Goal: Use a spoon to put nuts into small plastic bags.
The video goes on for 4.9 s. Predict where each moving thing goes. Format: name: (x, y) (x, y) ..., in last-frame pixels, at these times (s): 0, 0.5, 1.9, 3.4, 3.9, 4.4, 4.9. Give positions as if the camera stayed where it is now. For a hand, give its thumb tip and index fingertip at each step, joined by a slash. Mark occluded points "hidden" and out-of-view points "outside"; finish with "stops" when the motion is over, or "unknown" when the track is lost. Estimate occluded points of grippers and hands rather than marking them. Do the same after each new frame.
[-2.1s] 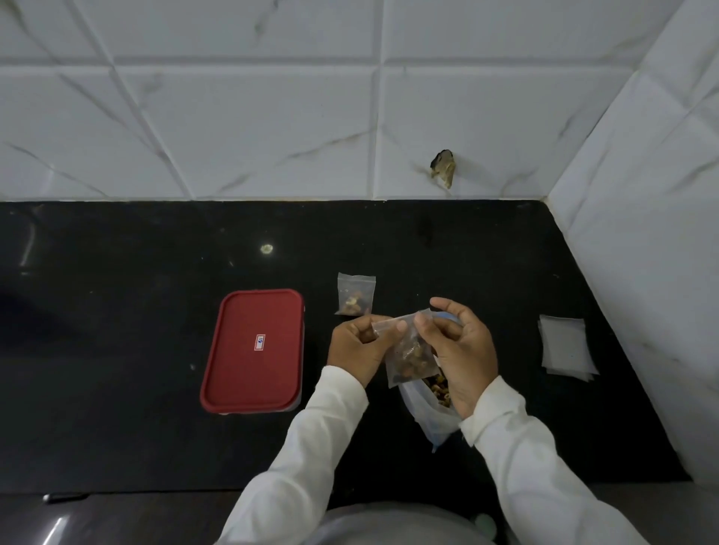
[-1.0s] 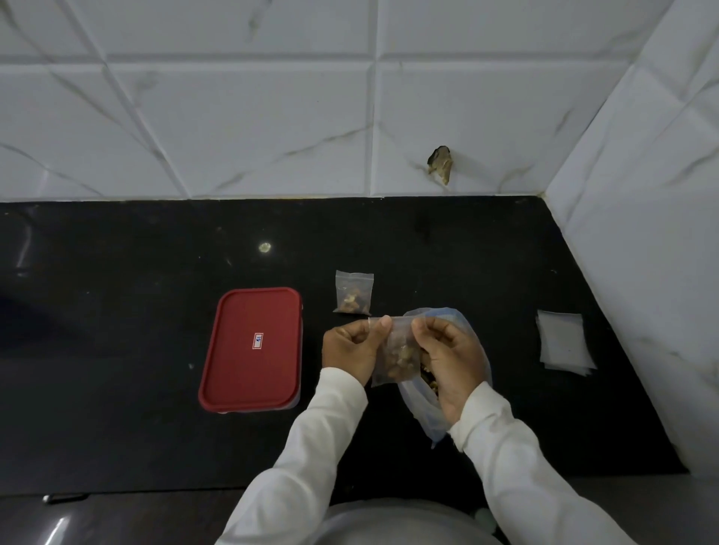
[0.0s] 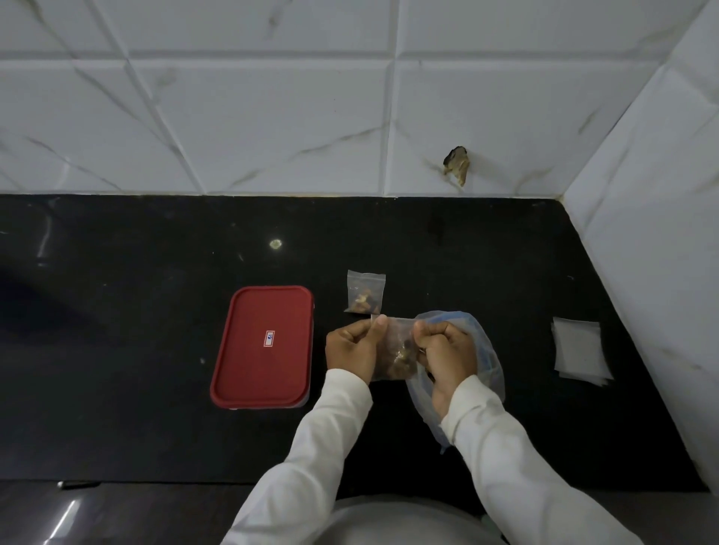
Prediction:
small clear zip bag of nuts: (397, 348) (379, 322) (368, 306) stops
small clear zip bag: (580, 349) (580, 349) (580, 349) (598, 337) (487, 308) (418, 330) (401, 337)
left hand: (384, 318)/(392, 321) (364, 305)/(368, 305) (440, 292)/(442, 277) (576, 321)/(569, 302) (468, 305)/(471, 304) (418, 344)/(420, 327) (393, 324)/(394, 325)
right hand: (414, 325)/(412, 327) (387, 307)/(389, 309) (463, 305)/(465, 290) (622, 339)/(623, 335) (515, 309)/(528, 300) (424, 324)/(421, 329) (400, 329)/(403, 335)

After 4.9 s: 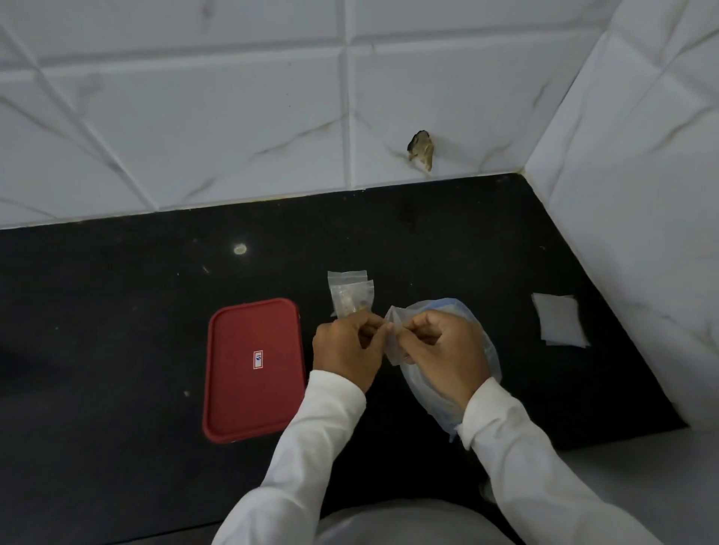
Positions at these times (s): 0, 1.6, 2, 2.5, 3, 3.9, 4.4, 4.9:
small clear zip bag: (397, 336) (399, 346) (399, 347) (386, 362) (394, 349) (406, 348) stops
white plastic measuring spoon: (456, 350) (456, 350) (456, 350) (454, 349) (456, 322) (441, 340) (433, 348) (457, 341)
left hand: (387, 325)/(388, 325) (389, 315)/(399, 310) (389, 316)/(395, 308) (372, 334)/(394, 331) (406, 339)/(408, 335) (411, 341)/(410, 336) (408, 346)/(407, 335) (408, 345)/(405, 341)
right hand: (395, 329)/(399, 335) (399, 338)/(401, 331) (487, 282)/(481, 278) (454, 357)/(463, 355) (463, 341)/(465, 333) (446, 341)/(442, 342) (446, 352)/(443, 351) (475, 351)/(468, 346)

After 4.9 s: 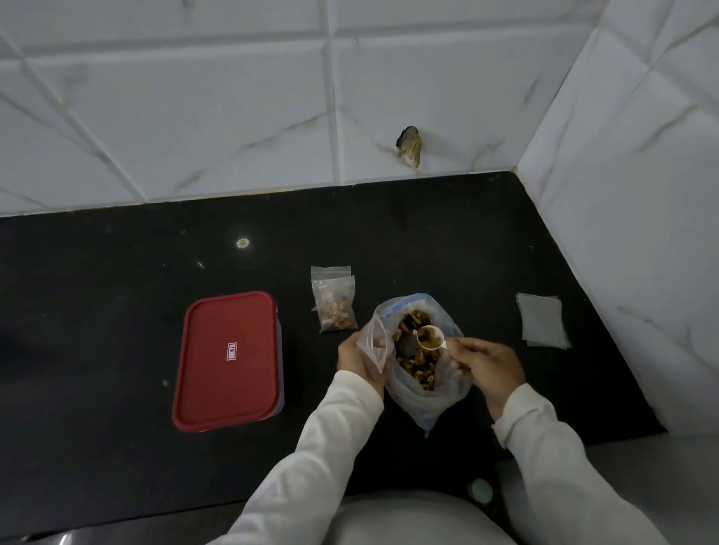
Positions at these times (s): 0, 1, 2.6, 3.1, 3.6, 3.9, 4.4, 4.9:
small clear zip bag: (375, 344) (381, 338) (412, 326) (417, 324) (423, 322) (411, 318) (402, 318) (396, 322)
white plastic measuring spoon: (433, 338) (410, 334) (433, 316) (436, 309) (438, 302) (450, 294) (428, 310) (415, 314)
left hand: (384, 341)/(382, 337) (376, 343)/(373, 338) (408, 318)/(405, 329) unknown
right hand: (449, 349)/(443, 344) (428, 343)/(424, 336) (435, 321)/(430, 314) unknown

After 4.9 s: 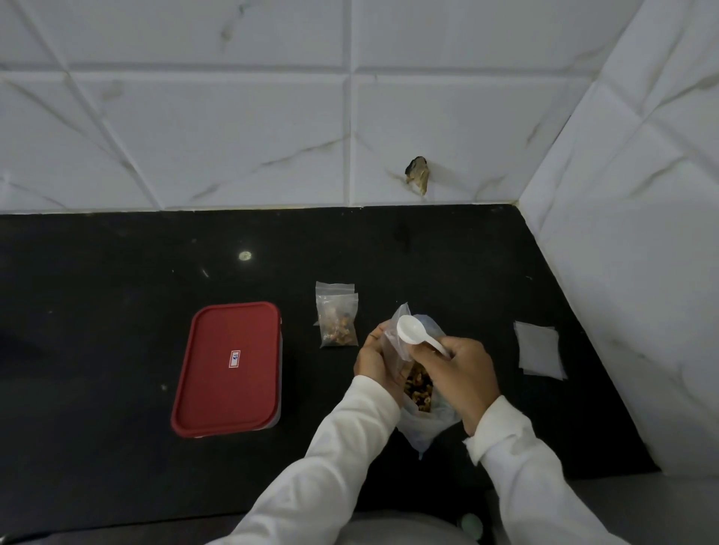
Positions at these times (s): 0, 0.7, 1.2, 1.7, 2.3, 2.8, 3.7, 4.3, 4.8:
small clear zip bag: (397, 340) (395, 340) (358, 348) (363, 357) (374, 357) (381, 349) (382, 348) (391, 338) (391, 335)
white plastic measuring spoon: (417, 333) (441, 300) (435, 361) (426, 374) (410, 377) (430, 340) (410, 333) (407, 321) (428, 307)
left hand: (395, 336)/(402, 326) (384, 332)/(399, 321) (375, 331)/(384, 335) (370, 341)/(381, 345) (373, 344)/(388, 344) (371, 335)/(377, 340) (373, 331)/(376, 335) (383, 322)/(388, 328) (384, 322)/(401, 328)
right hand: (410, 346)/(421, 366) (429, 313)/(433, 329) (450, 380)/(446, 371) (445, 419)/(434, 395) (428, 380)/(419, 379) (455, 353)/(443, 350) (428, 340)/(420, 337) (440, 348)/(420, 333) (451, 327)/(448, 322)

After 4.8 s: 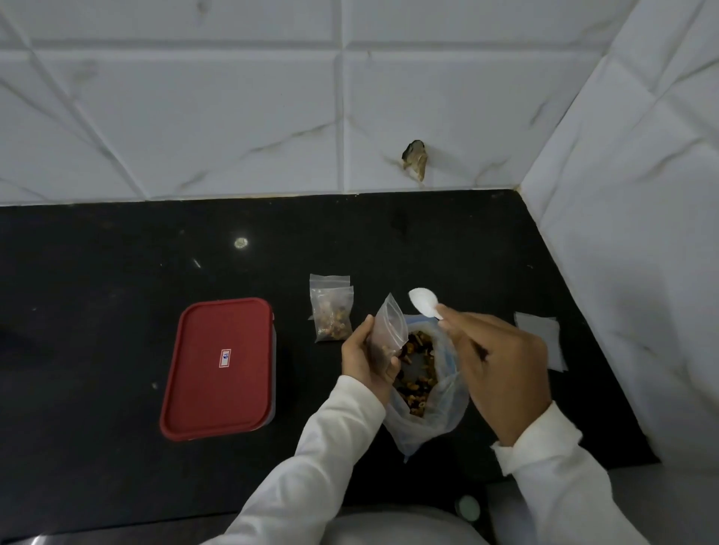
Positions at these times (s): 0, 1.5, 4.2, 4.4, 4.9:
small clear zip bag: (388, 330) (367, 350) (390, 342) stops
white plastic measuring spoon: (426, 303) (401, 365) (406, 330) (412, 325) (406, 324)
left hand: (380, 317)/(398, 323) (360, 337)/(380, 340) (383, 325)/(400, 327) (383, 324)/(397, 326) (384, 321)/(404, 325)
right hand: (450, 325)/(446, 319) (413, 368)/(405, 366) (441, 354)/(422, 339) (435, 338)/(427, 326) (446, 357)/(420, 331)

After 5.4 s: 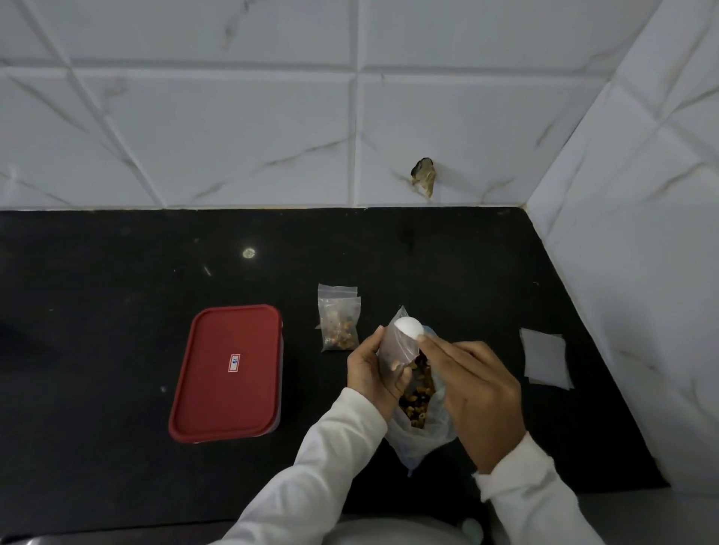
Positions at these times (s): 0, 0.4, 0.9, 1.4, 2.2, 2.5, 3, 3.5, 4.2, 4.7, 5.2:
small clear zip bag: (397, 346) (391, 343) (370, 349) (378, 346) (380, 343) (378, 336) (382, 351) (382, 353) (353, 358) (352, 335) (346, 332)
white plastic measuring spoon: (410, 328) (438, 329) (417, 367) stops
left hand: (390, 330)/(410, 334) (385, 331)/(400, 335) (362, 336)/(371, 334) (371, 333)/(375, 330) (367, 322)/(371, 319) (380, 328)/(379, 325) (375, 327)/(374, 328) (362, 328)/(371, 330) (347, 343)/(351, 340) (333, 335)/(334, 329) (329, 334)/(331, 328)
right hand: (451, 359)/(430, 338) (460, 348)/(454, 332) (430, 382)/(425, 368) (388, 366)/(394, 348) (397, 319)/(395, 303) (395, 322)/(389, 324) (401, 323)/(396, 326) (404, 326)/(401, 336) (365, 355)/(369, 363) (363, 326)/(365, 331) (359, 324)/(363, 323)

